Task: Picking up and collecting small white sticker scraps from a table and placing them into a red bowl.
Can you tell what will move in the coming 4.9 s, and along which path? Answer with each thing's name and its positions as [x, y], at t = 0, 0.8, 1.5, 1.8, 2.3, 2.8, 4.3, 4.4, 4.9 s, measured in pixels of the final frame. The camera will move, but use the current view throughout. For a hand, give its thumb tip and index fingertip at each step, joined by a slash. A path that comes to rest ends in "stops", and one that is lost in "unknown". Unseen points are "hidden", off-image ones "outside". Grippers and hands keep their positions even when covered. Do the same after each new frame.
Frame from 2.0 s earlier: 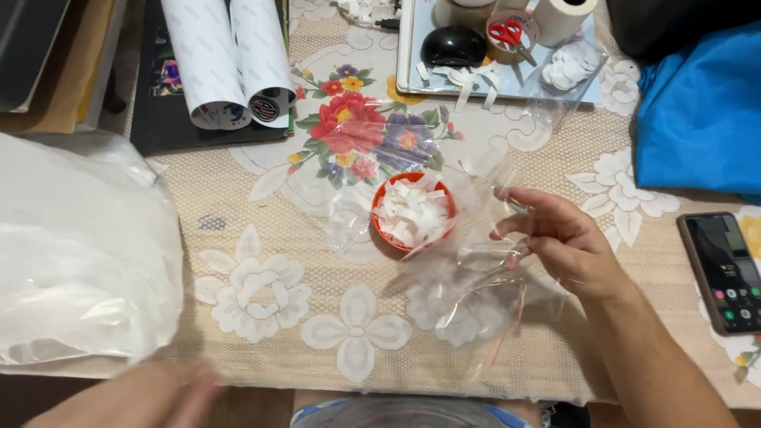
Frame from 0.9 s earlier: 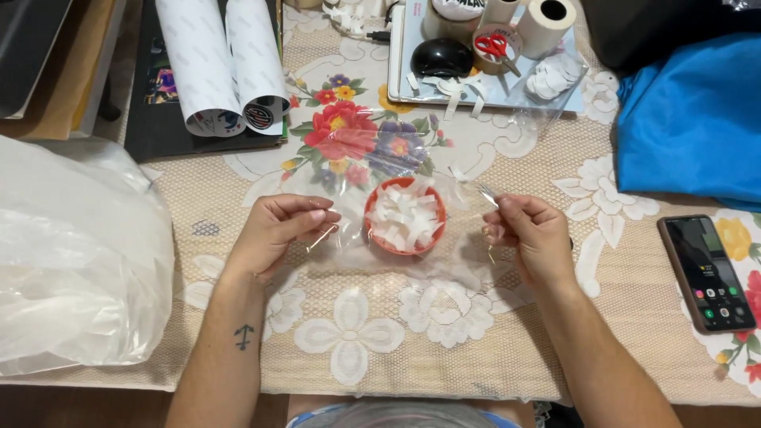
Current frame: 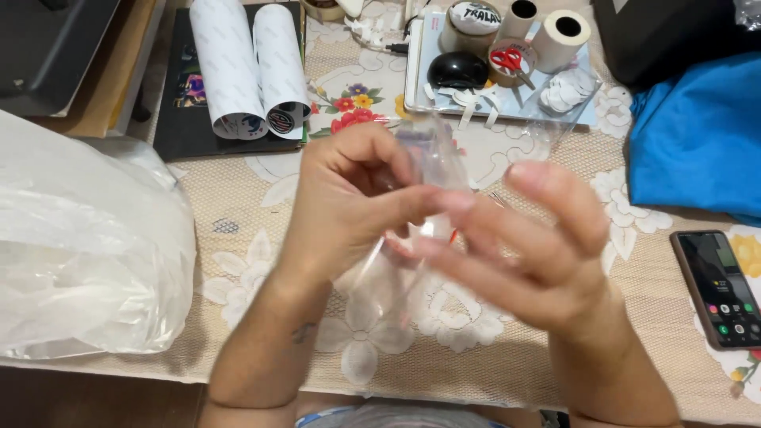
clear plastic bag: [402, 238] [361, 156] [381, 186] [393, 173] [371, 160] [333, 140] [379, 185] [370, 192] [363, 202]
left hand: [446, 197]/[409, 189] [414, 209]/[417, 190] [454, 240]/[449, 218] [480, 253]/[471, 227] [465, 226]/[456, 201] [381, 175]/[379, 136] [354, 188]/[379, 175] [356, 190]/[392, 160] [353, 177]/[382, 159]
right hand: [451, 207]/[432, 226] [432, 210]/[433, 208] [386, 209]/[375, 173] [390, 173]/[383, 152] [321, 150]/[351, 103] [345, 132]/[329, 136] [415, 177]/[420, 159] [390, 174]/[391, 163] [397, 156]/[387, 143]

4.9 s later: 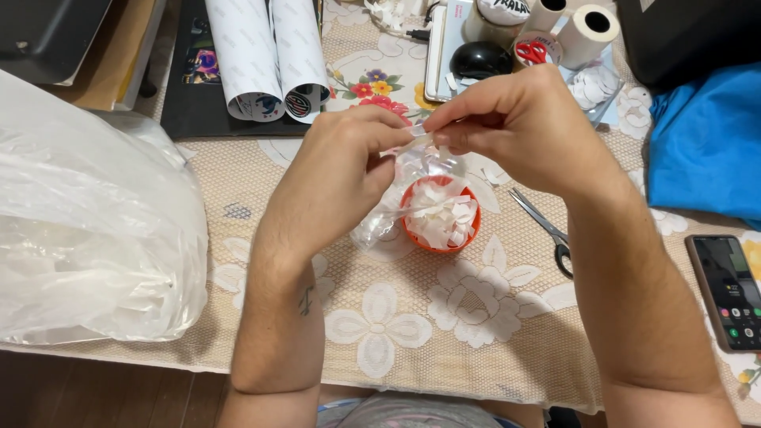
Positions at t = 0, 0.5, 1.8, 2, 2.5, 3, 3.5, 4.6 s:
clear plastic bag: [402, 188] [402, 191] [400, 194] [401, 195] [406, 193] [415, 183] [400, 160] [408, 163]
white sticker strip: hidden hidden hidden [444, 145] [460, 154] [460, 162] [493, 246] [493, 246]
left hand: [393, 161]/[424, 144] [415, 133]/[411, 154] [424, 154]/[419, 149] [414, 154]/[418, 146] [413, 151]/[421, 146] [413, 139]/[425, 135] [366, 128]/[398, 102] [366, 143]/[404, 117]
right hand: [437, 142]/[428, 127] [437, 148]/[435, 131] [436, 136]/[433, 123] [449, 126]/[442, 119] [450, 138]/[453, 120] [488, 171]/[488, 179] [493, 265]/[497, 253] [450, 213]/[449, 214]

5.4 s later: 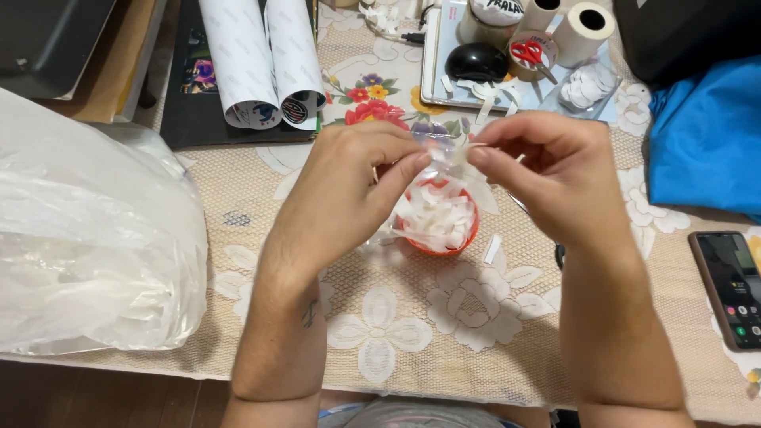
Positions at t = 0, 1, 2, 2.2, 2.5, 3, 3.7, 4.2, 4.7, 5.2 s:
clear plastic bag: [419, 188] [423, 194] [403, 173] [405, 172] [405, 171] [412, 167] [440, 170] [462, 179] [460, 196] [469, 201]
left hand: [429, 156]/[439, 157] [432, 163]/[433, 181] [370, 156]/[408, 127] [369, 157]/[411, 126] [370, 156]/[412, 130] [372, 161]/[421, 141] [466, 185]/[456, 163] [483, 200]/[479, 169] [489, 190]/[488, 191] [484, 188]/[470, 191]
right hand: [471, 156]/[472, 150] [447, 153]/[449, 147] [448, 193]/[444, 186] [453, 190]/[447, 179] [444, 197]/[441, 191] [490, 183]/[485, 177] [485, 187]/[481, 172] [501, 194]/[499, 177] [502, 188]/[503, 166] [494, 200]/[505, 165]

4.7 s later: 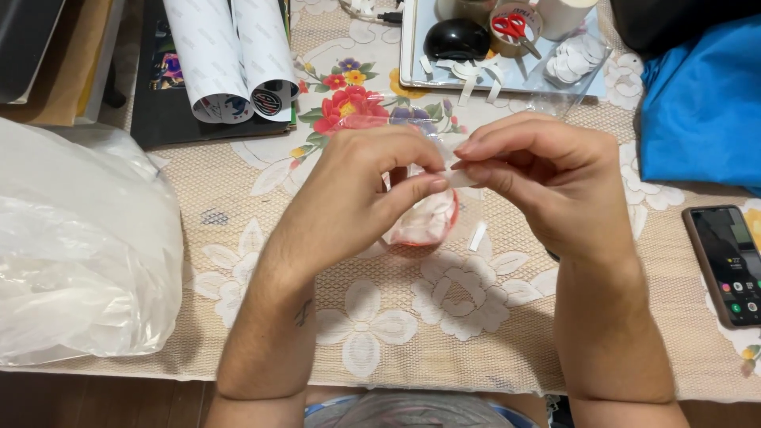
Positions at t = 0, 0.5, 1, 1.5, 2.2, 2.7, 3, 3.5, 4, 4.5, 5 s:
clear plastic bag: [422, 188] [429, 194] [407, 170] [381, 153] [385, 155] [408, 178] [406, 186] [402, 186] [397, 193] [399, 192] [393, 167]
left hand: [451, 180]/[452, 180] [444, 178]/[430, 182] [375, 162]/[411, 130] [321, 144]/[353, 112] [331, 151]/[370, 119] [415, 180]/[432, 154] [413, 161]/[419, 174] [405, 156]/[407, 173] [411, 174]/[404, 184] [408, 173]/[392, 180] [376, 152]/[390, 128]
right hand: [468, 177]/[467, 153] [459, 190]/[469, 152] [437, 161]/[453, 143] [431, 220]/[427, 201] [443, 178]/[441, 172] [429, 159]/[428, 149] [428, 175]/[423, 154] [427, 170]/[423, 145] [429, 168]/[427, 154] [419, 175]/[420, 169] [420, 174]/[430, 156]

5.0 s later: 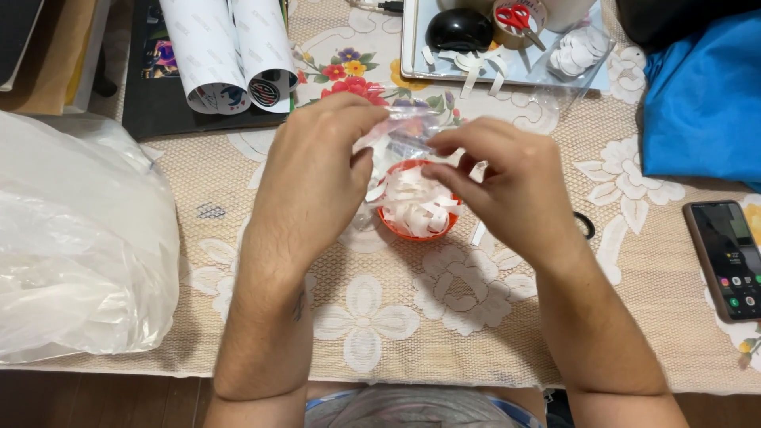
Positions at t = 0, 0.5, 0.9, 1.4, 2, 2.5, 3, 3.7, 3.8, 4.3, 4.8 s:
clear plastic bag: [395, 160] [380, 149] [378, 147] [369, 150] stops
white sticker strip: [478, 233] [478, 233] [478, 233] [478, 233] [478, 233] [478, 233] [478, 233] [478, 233] [478, 233] [478, 233] [470, 202]
small bunch of white sticker strips: hidden hidden hidden hidden hidden [431, 259] [433, 271] [443, 268] [449, 262] [430, 271] hidden
left hand: [380, 144]/[395, 119] [356, 125]/[375, 104] [364, 145]/[380, 121] [466, 236]/[472, 197] [454, 284]/[469, 288] [433, 265]/[440, 272] [430, 257]/[439, 270] [440, 254]/[459, 259] [440, 249]/[465, 259] [436, 266]/[448, 255] [442, 264]/[442, 272]
right hand: [426, 167]/[435, 149] [454, 219]/[459, 207] [471, 216]/[468, 218] [481, 227]/[477, 222] [475, 259]/[477, 239] [466, 273]/[458, 268] [440, 265]/[460, 264] [461, 284]/[455, 277] [446, 286]/[459, 287] [488, 228]/[497, 214] [475, 201]/[478, 189]

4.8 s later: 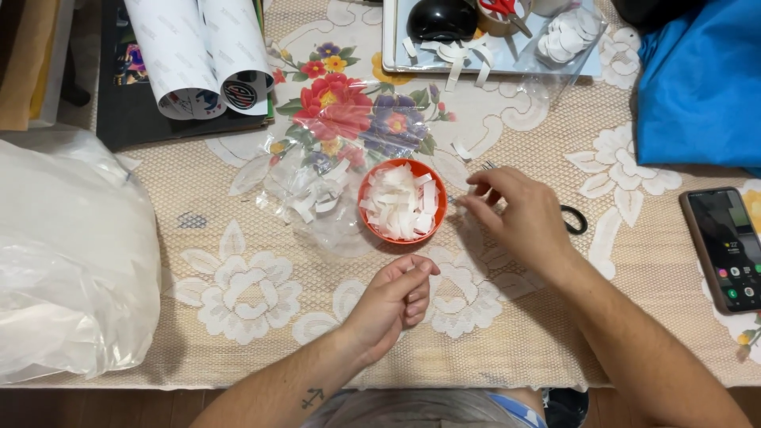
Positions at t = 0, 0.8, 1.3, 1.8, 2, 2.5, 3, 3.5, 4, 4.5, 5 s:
white sticker strip: [457, 202] [472, 210] hidden hidden hidden hidden hidden hidden hidden hidden hidden
small bunch of white sticker strips: hidden hidden hidden hidden [361, 267] [406, 273] [385, 270] [381, 264] [381, 270] [393, 273] [389, 272]
left hand: [431, 267]/[431, 275] [428, 278]/[424, 283] [363, 221]/[377, 232] [351, 222]/[366, 232] [365, 230]/[381, 240] [409, 232]/[428, 247] [379, 240]/[405, 244] [387, 252]/[400, 251] [379, 238]/[404, 247] [394, 249]/[416, 249] [395, 254]/[412, 250]
right hand: [463, 199]/[466, 186] [483, 194]/[486, 182] [419, 223]/[417, 204] [421, 222]/[417, 213] [429, 203]/[428, 200] [427, 242]/[427, 252] [425, 216]/[418, 200] [417, 217]/[414, 199] [435, 199]/[423, 194] [445, 200]/[432, 198] [430, 229]/[428, 225]

